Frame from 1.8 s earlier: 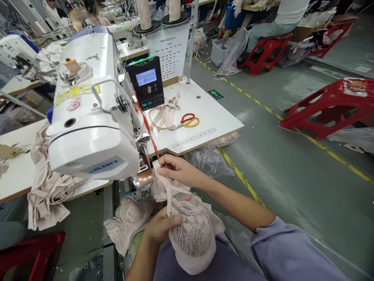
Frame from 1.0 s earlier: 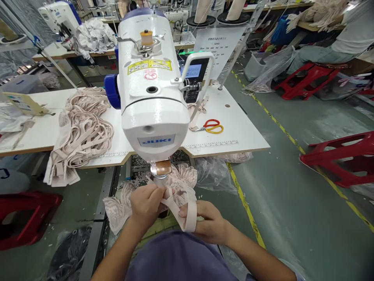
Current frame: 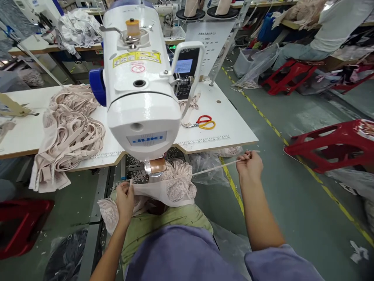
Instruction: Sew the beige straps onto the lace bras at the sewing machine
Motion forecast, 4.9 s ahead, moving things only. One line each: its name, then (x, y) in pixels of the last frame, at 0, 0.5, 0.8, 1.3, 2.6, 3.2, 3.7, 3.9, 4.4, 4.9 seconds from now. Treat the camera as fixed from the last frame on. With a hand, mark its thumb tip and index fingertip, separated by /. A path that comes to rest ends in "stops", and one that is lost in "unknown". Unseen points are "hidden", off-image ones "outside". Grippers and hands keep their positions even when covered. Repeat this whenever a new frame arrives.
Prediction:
beige lace bra with straps: (171, 191) (180, 191) (180, 190) (169, 216) (167, 218) (164, 211) (171, 204) (172, 203) (171, 203) (173, 190)
left hand: (132, 185)/(130, 183) (166, 206)/(168, 201) (163, 207)/(167, 205) (166, 204)/(164, 211) (159, 200)/(159, 204) (158, 191)/(162, 196) (162, 195)/(168, 193) (163, 194)/(168, 192) (165, 188)/(168, 185) (148, 177)/(151, 173)

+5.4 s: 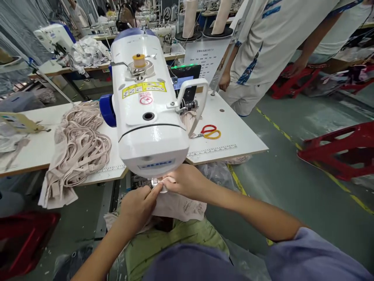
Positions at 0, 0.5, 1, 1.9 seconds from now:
beige lace bra with straps: (178, 206) (169, 205) (178, 200) (180, 192)
left hand: (150, 195)/(161, 185) (146, 191)/(161, 186) (161, 195)/(165, 182) (160, 191)/(163, 179)
right hand: (167, 181)/(170, 187) (170, 186)/(164, 182) (175, 181)/(167, 169) (174, 172)/(164, 168)

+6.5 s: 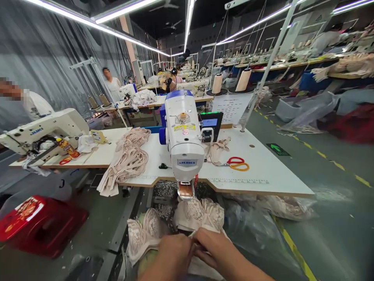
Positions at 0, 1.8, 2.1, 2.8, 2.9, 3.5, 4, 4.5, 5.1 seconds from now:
beige lace bra with straps: (202, 261) (195, 219) (192, 244) (202, 228) (202, 228) (196, 231) (202, 220) (200, 208) (191, 206)

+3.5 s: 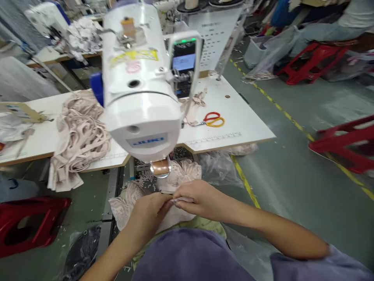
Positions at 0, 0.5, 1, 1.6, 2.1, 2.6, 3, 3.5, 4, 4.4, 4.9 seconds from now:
beige lace bra with straps: (175, 216) (181, 204) (178, 189) (168, 187) (176, 186) (179, 180) (180, 180) (181, 179) (176, 180) (172, 180) (145, 223)
left hand: (172, 201)/(174, 201) (163, 184)/(164, 183) (152, 178)/(161, 170) (147, 175)/(162, 171) (158, 178)/(164, 167) (159, 175)/(163, 166) (157, 175)/(162, 164) (158, 175)/(163, 165) (155, 175)/(159, 167) (153, 174)/(153, 173) (133, 199)/(139, 203)
right hand: (178, 203)/(175, 204) (171, 178)/(169, 182) (168, 166)/(171, 173) (170, 169)/(164, 167) (174, 166)/(167, 159) (170, 159)/(161, 153) (171, 158)/(161, 153) (171, 158)/(163, 151) (169, 159)/(160, 152) (175, 164)/(173, 158) (145, 215)/(144, 206)

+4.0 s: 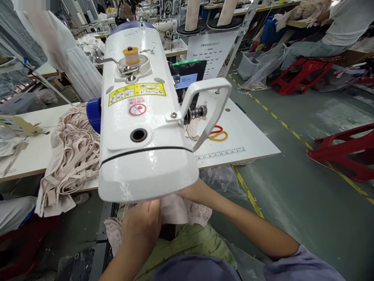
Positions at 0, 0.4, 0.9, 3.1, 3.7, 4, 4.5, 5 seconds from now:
beige lace bra with straps: (180, 211) (174, 208) (145, 273) (179, 236) (177, 244) (176, 246) (175, 246) (170, 246)
red and yellow scissors: (216, 134) (216, 134) (216, 134) (208, 138) (222, 159) (232, 165) (216, 246) (173, 241)
left hand: (155, 202)/(160, 192) (152, 202)/(152, 199) (130, 238)/(137, 241) (151, 223)/(156, 223) (153, 217)/(157, 223) (153, 218)/(156, 223) (152, 216)/(156, 219) (156, 221)/(162, 222)
right hand: (170, 185)/(161, 176) (177, 188)/(175, 181) (144, 262)/(143, 245) (206, 138)/(206, 133) (224, 158)/(222, 148) (231, 166)/(233, 157) (219, 247)/(215, 238) (180, 238)/(175, 224)

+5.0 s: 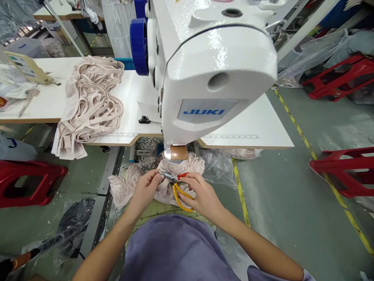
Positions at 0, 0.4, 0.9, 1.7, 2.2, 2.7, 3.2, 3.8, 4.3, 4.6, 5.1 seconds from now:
beige lace bra with straps: (172, 194) (170, 194) (170, 191) (169, 190) (177, 189) (173, 197) (187, 198) (191, 165) stops
red and yellow scissors: (179, 187) (178, 185) (186, 192) (177, 189) (198, 190) (226, 122) (236, 119) stops
left hand: (163, 174)/(167, 176) (163, 174)/(164, 181) (159, 169)/(157, 179) (160, 171)/(160, 178) (154, 170)/(156, 173) (149, 171)/(154, 171) (185, 178)/(180, 188) (175, 160)/(176, 154) (172, 156)/(173, 154) stops
right hand: (181, 192)/(178, 180) (181, 192)/(177, 182) (187, 200)/(185, 186) (177, 194)/(174, 181) (197, 190)/(193, 181) (229, 121)/(227, 123) (190, 175)/(178, 177) (186, 136)/(186, 136) (183, 132)/(181, 132) (182, 132)/(181, 132) (181, 132)/(178, 130)

